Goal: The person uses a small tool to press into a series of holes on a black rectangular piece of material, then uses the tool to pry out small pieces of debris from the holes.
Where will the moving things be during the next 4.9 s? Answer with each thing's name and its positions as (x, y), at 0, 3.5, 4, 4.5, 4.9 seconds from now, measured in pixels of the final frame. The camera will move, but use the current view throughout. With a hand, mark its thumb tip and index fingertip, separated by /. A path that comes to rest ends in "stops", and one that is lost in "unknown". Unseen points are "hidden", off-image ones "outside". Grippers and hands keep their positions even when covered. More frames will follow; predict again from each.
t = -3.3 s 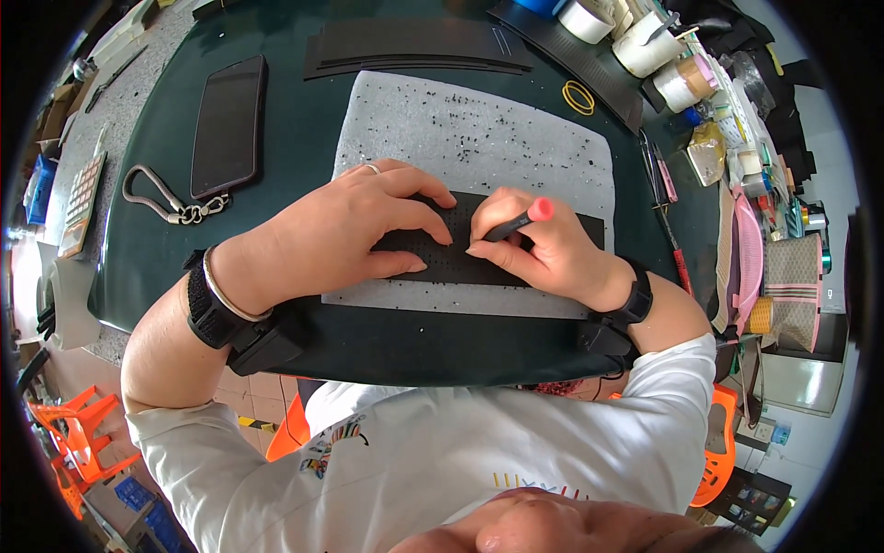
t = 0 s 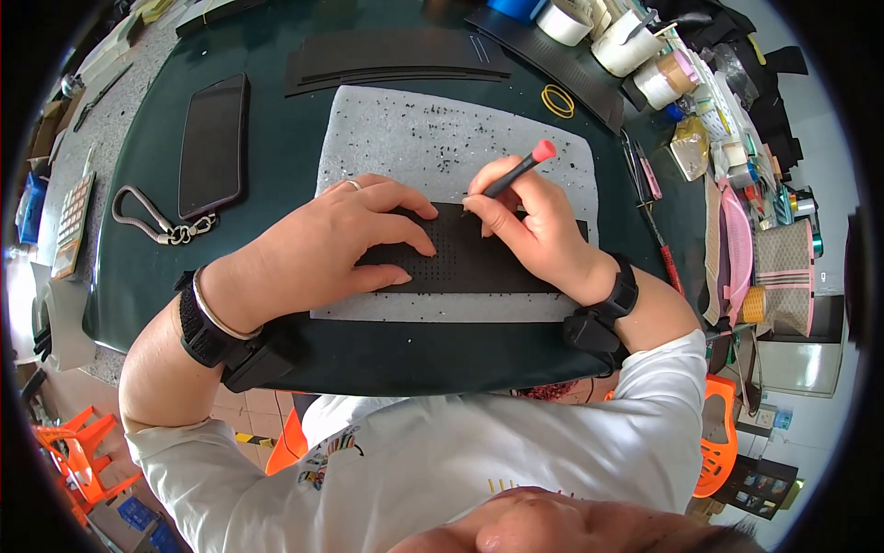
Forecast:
small black screwdriver with red cap: (510, 176) (495, 235) (499, 238) (486, 260) (526, 170)
right hand: (463, 208)/(470, 202) (461, 269)/(465, 252) (465, 275)/(462, 256) (455, 282)/(453, 262) (494, 219)/(498, 200)

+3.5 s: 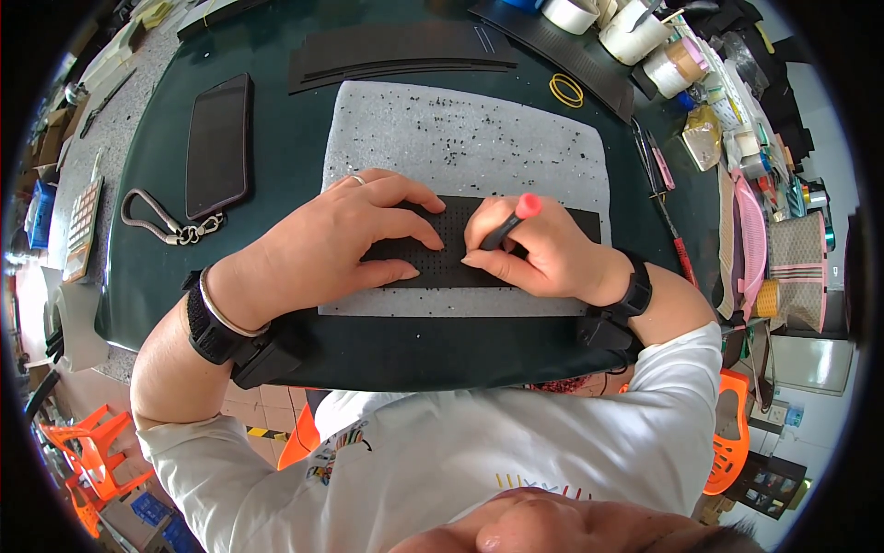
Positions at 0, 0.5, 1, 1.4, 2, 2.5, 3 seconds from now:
small black screwdriver with red cap: (504, 228) (509, 231) (495, 254) (534, 161) (624, 214) (598, 191) (520, 194)
right hand: (471, 263)/(474, 245) (475, 268)/(471, 249) (465, 276)/(461, 256) (502, 211)/(506, 192) (602, 232)/(604, 233) (584, 215)/(586, 206) (496, 235)/(492, 224)

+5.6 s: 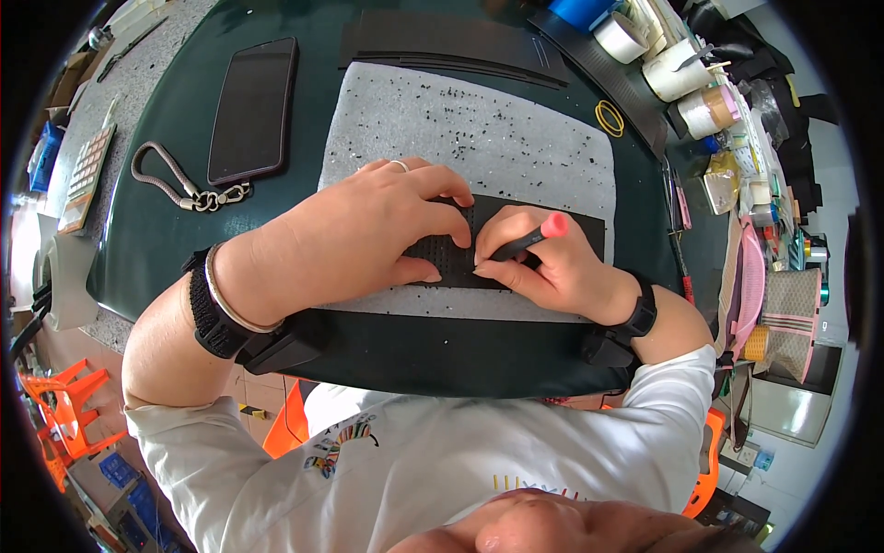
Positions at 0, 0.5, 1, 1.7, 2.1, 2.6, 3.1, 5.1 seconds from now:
small black screwdriver with red cap: (519, 245) (522, 243) (519, 234) (525, 220) (517, 228) (529, 207) (528, 210) (536, 166)
right hand: (481, 273)/(487, 256) (482, 269)/(491, 251) (481, 258)/(488, 242) (484, 245)/(490, 233) (481, 253)/(486, 240) (484, 235)/(491, 222) (483, 235)/(489, 222) (494, 190)/(499, 183)

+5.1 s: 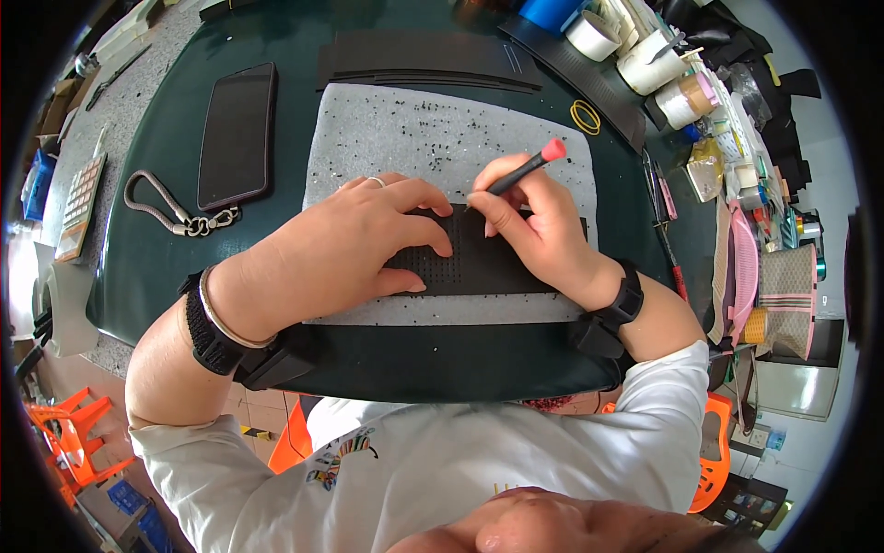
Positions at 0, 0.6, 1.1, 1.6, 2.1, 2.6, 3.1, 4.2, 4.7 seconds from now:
small black screwdriver with red cap: (512, 177) (492, 182) (485, 192) (483, 205) (486, 203) (481, 214) (498, 212) (483, 241) (482, 259)
right hand: (473, 204)/(478, 197) (462, 213)/(471, 201) (456, 226)/(469, 213) (453, 236)/(464, 224) (453, 242)/(464, 228) (452, 251)/(460, 235) (460, 247)/(465, 232) (456, 269)/(462, 254) (455, 280)/(457, 263)

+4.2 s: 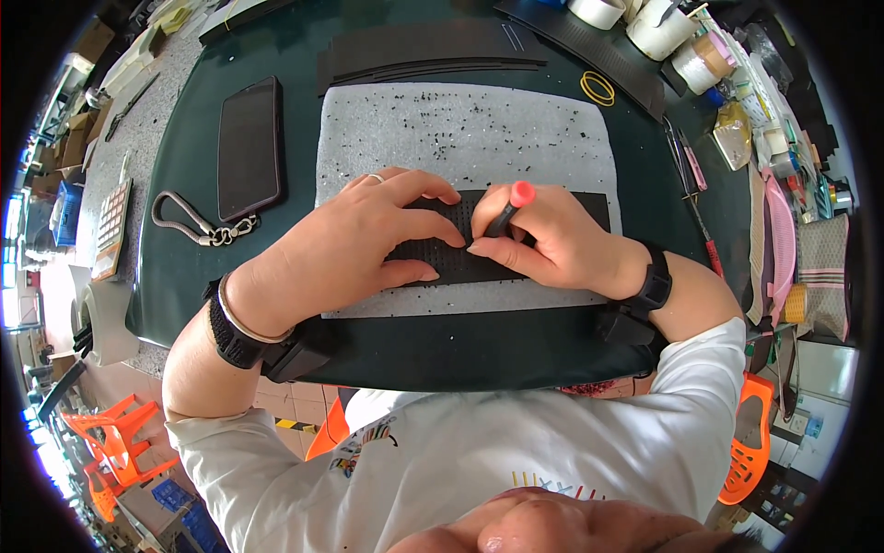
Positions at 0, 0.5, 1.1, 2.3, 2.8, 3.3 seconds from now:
small black screwdriver with red cap: (501, 220) (501, 238) (515, 230) (512, 227) (508, 209) (510, 196)
right hand: (477, 250)/(481, 235) (476, 260)/(476, 243) (489, 263)/(490, 249) (482, 254)/(476, 232) (480, 242)/(485, 230) (480, 226)/(487, 215)

